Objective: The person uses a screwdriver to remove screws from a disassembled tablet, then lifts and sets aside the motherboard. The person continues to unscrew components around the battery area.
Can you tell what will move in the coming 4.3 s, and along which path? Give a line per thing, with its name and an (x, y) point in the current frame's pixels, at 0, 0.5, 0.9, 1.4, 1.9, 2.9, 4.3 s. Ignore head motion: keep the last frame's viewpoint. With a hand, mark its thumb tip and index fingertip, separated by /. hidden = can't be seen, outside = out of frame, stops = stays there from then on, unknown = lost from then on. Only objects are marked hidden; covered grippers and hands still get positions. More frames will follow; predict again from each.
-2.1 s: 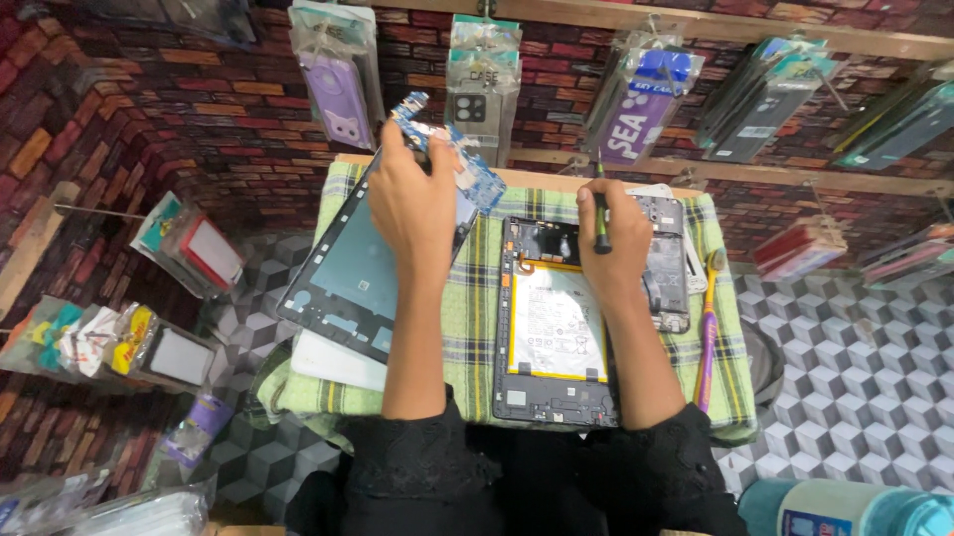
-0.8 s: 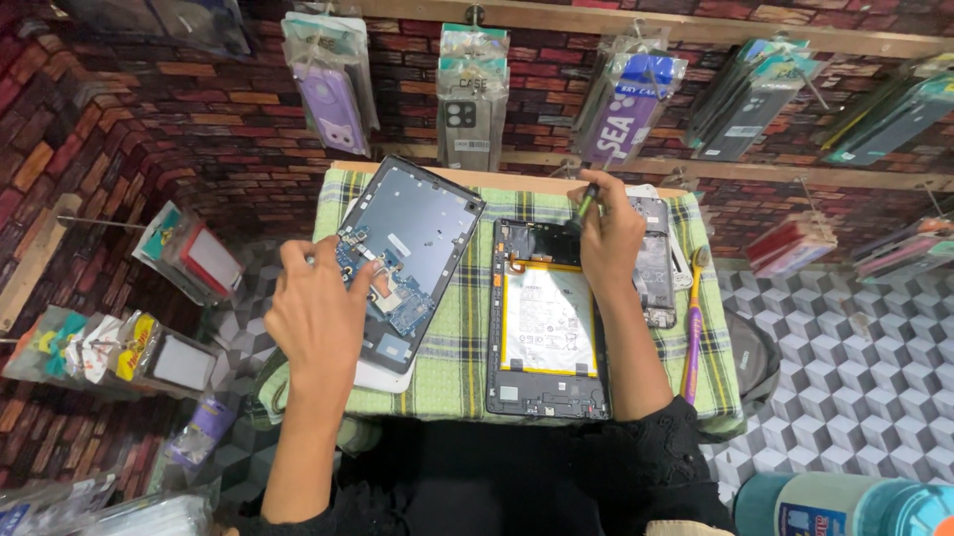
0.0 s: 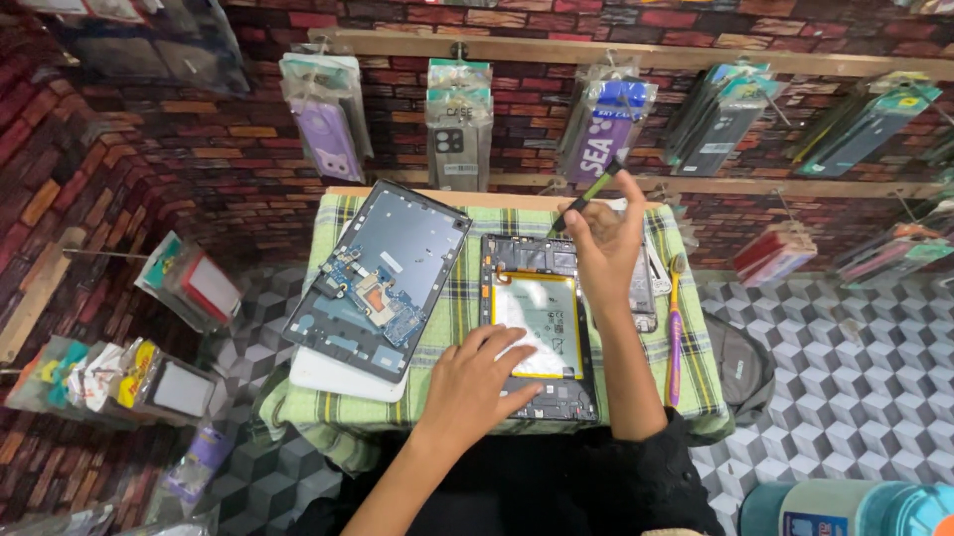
black and green screwdriver: (586, 198) (605, 339) (585, 355) (576, 360) (563, 346) (561, 329) (570, 321)
open tablet with yellow-edged battery: (537, 325) (535, 305) stops
left hand: (537, 392)/(529, 348) (531, 360)/(531, 327) (532, 355)/(533, 325) (531, 359)/(531, 326) (529, 360)/(530, 324) (521, 357)/(525, 324) (510, 340)/(509, 315)
right hand: (570, 212)/(618, 169) (591, 359)/(649, 299) (570, 374)/(618, 331) (564, 383)/(598, 343) (554, 372)/(579, 332) (543, 353)/(564, 301) (562, 341)/(599, 294)

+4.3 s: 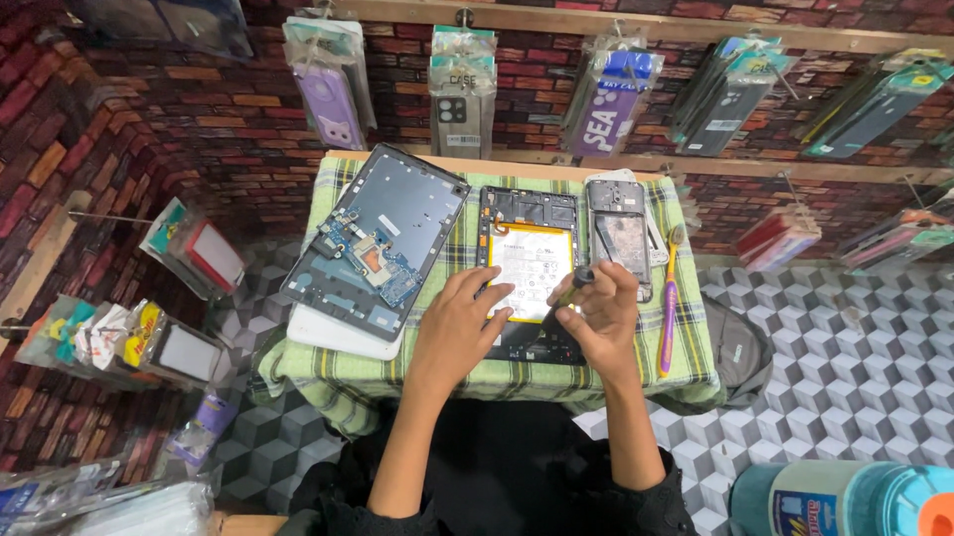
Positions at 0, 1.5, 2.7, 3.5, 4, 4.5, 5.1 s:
black and green screwdriver: (568, 295) (560, 308) (575, 274) (576, 285) (564, 297) (569, 300) (551, 287)
left hand: (509, 313)/(508, 288) (511, 312)/(511, 286) (439, 246)/(438, 243) (515, 302)/(519, 290) stops
right hand: (560, 315)/(598, 268) (548, 330)/(577, 290) (559, 288)/(616, 258) (561, 300)/(612, 260) (550, 313)/(598, 274) (550, 308)/(603, 282) (556, 303)/(570, 257)

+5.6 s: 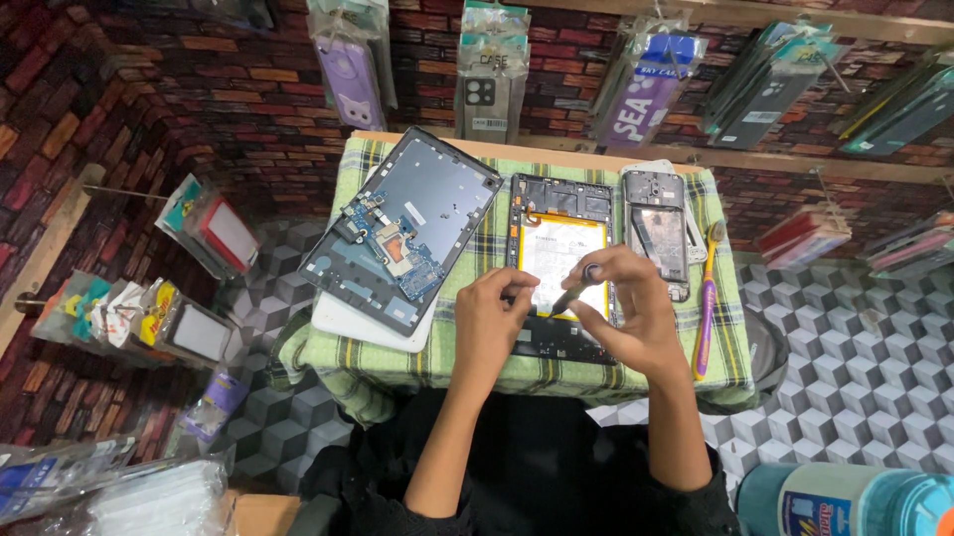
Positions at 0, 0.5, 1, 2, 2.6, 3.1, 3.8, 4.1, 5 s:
black and green screwdriver: (574, 292) (576, 292) (580, 292) (617, 272) (623, 267) (613, 270) (591, 303) (553, 298) (555, 301)
left hand: (526, 289)/(533, 280) (527, 292)/(533, 281) (526, 291)/(532, 281) (540, 293)/(546, 281) (515, 269)/(513, 262) (439, 217)/(439, 212) (520, 287)/(516, 267) stops
right hand: (573, 310)/(596, 274) (570, 312)/(601, 282) (587, 307)/(608, 277) (598, 288)/(669, 252) (604, 280)/(673, 250) (595, 283)/(659, 252) (575, 320)/(630, 281) (541, 320)/(581, 285) (540, 325)/(582, 289)

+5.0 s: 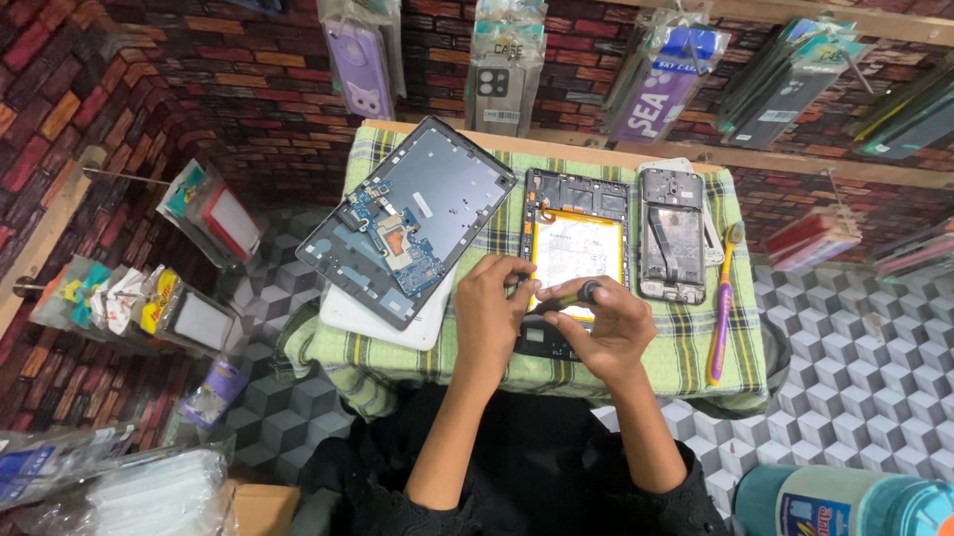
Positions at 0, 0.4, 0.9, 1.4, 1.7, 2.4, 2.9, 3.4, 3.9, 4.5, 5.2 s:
black and green screwdriver: (563, 299) (558, 281) (556, 282) (559, 287) (556, 286) (549, 286) (558, 277) (583, 275) (628, 258) (617, 260) (569, 296)
left hand: (534, 283)/(529, 267) (536, 283)/(530, 266) (537, 283)/(530, 267) (538, 283)/(529, 267) (531, 283)/(527, 265) (535, 282)/(526, 266) (535, 280)/(529, 263) (522, 260)/(523, 259) (547, 283)/(549, 272) (480, 246)/(482, 235) (525, 288)/(525, 271)
right hand: (547, 322)/(593, 288) (559, 296)/(585, 264) (557, 303)/(581, 269) (567, 293)/(587, 263) (563, 299)/(582, 264) (557, 299)/(572, 258) (545, 293)/(579, 252) (563, 293)/(625, 244) (603, 269)/(690, 239) (590, 269)/(673, 243) (544, 321)/(601, 268)

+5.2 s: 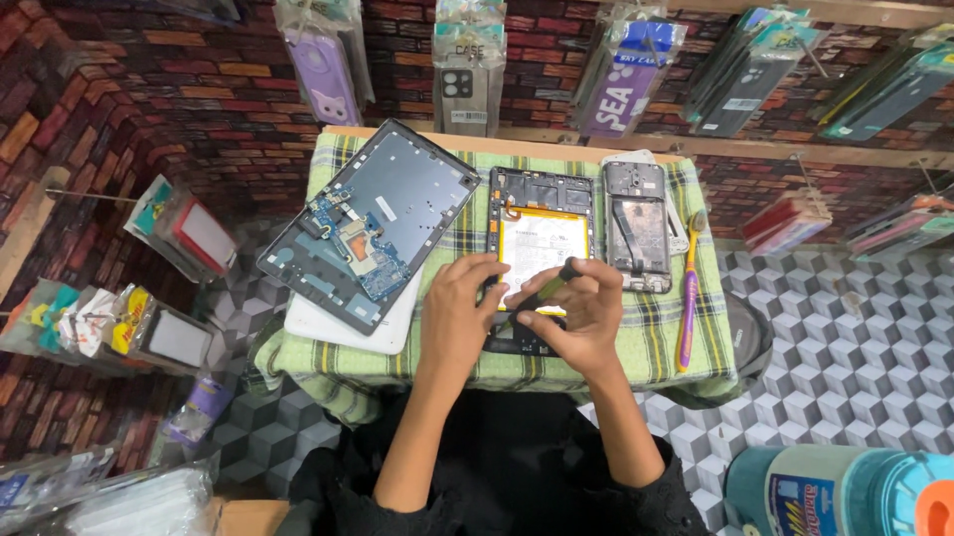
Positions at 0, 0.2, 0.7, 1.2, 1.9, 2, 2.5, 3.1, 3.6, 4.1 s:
black and green screwdriver: (544, 292) (537, 299) (544, 302) (518, 304) (524, 303) (526, 308) (525, 308) (521, 300) (522, 304) (582, 258)
left hand: (503, 287)/(501, 270) (504, 291)/(500, 269) (507, 291)/(497, 265) (510, 286)/(499, 262) (510, 287)/(501, 263) (510, 289)/(500, 263) (510, 285)/(501, 261) (506, 286)/(499, 263) (509, 286)/(500, 261) (492, 264)/(498, 254)
right hand: (522, 318)/(573, 262) (519, 324)/(563, 270) (525, 331)/(563, 287) (512, 326)/(532, 288) (527, 323)/(548, 285) (536, 320)/(551, 286) (512, 329)/(542, 292) (512, 329)/(536, 278) (524, 327)/(537, 274) (562, 280)/(627, 220)

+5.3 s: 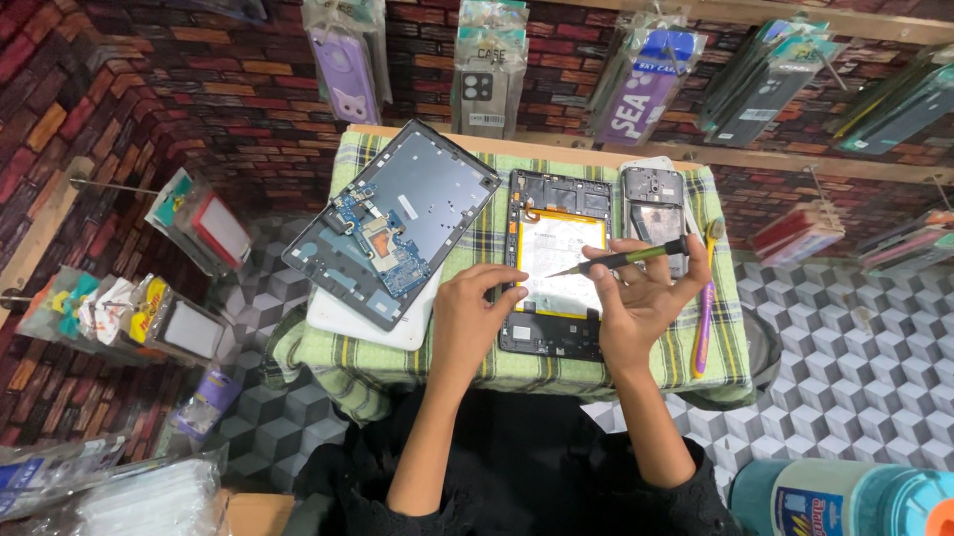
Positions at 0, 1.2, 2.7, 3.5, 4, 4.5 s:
black and green screwdriver: (625, 258) (611, 269) (626, 318) (601, 325) (585, 322) (592, 321)
left hand: (523, 291)/(523, 276) (530, 299)/(525, 290) (534, 325)/(531, 305) stops
right hand: (597, 271)/(686, 235) (585, 282)/(665, 241) (598, 327)/(676, 296) (581, 338)/(637, 299) (579, 340)/(606, 308) (602, 342)/(623, 310)

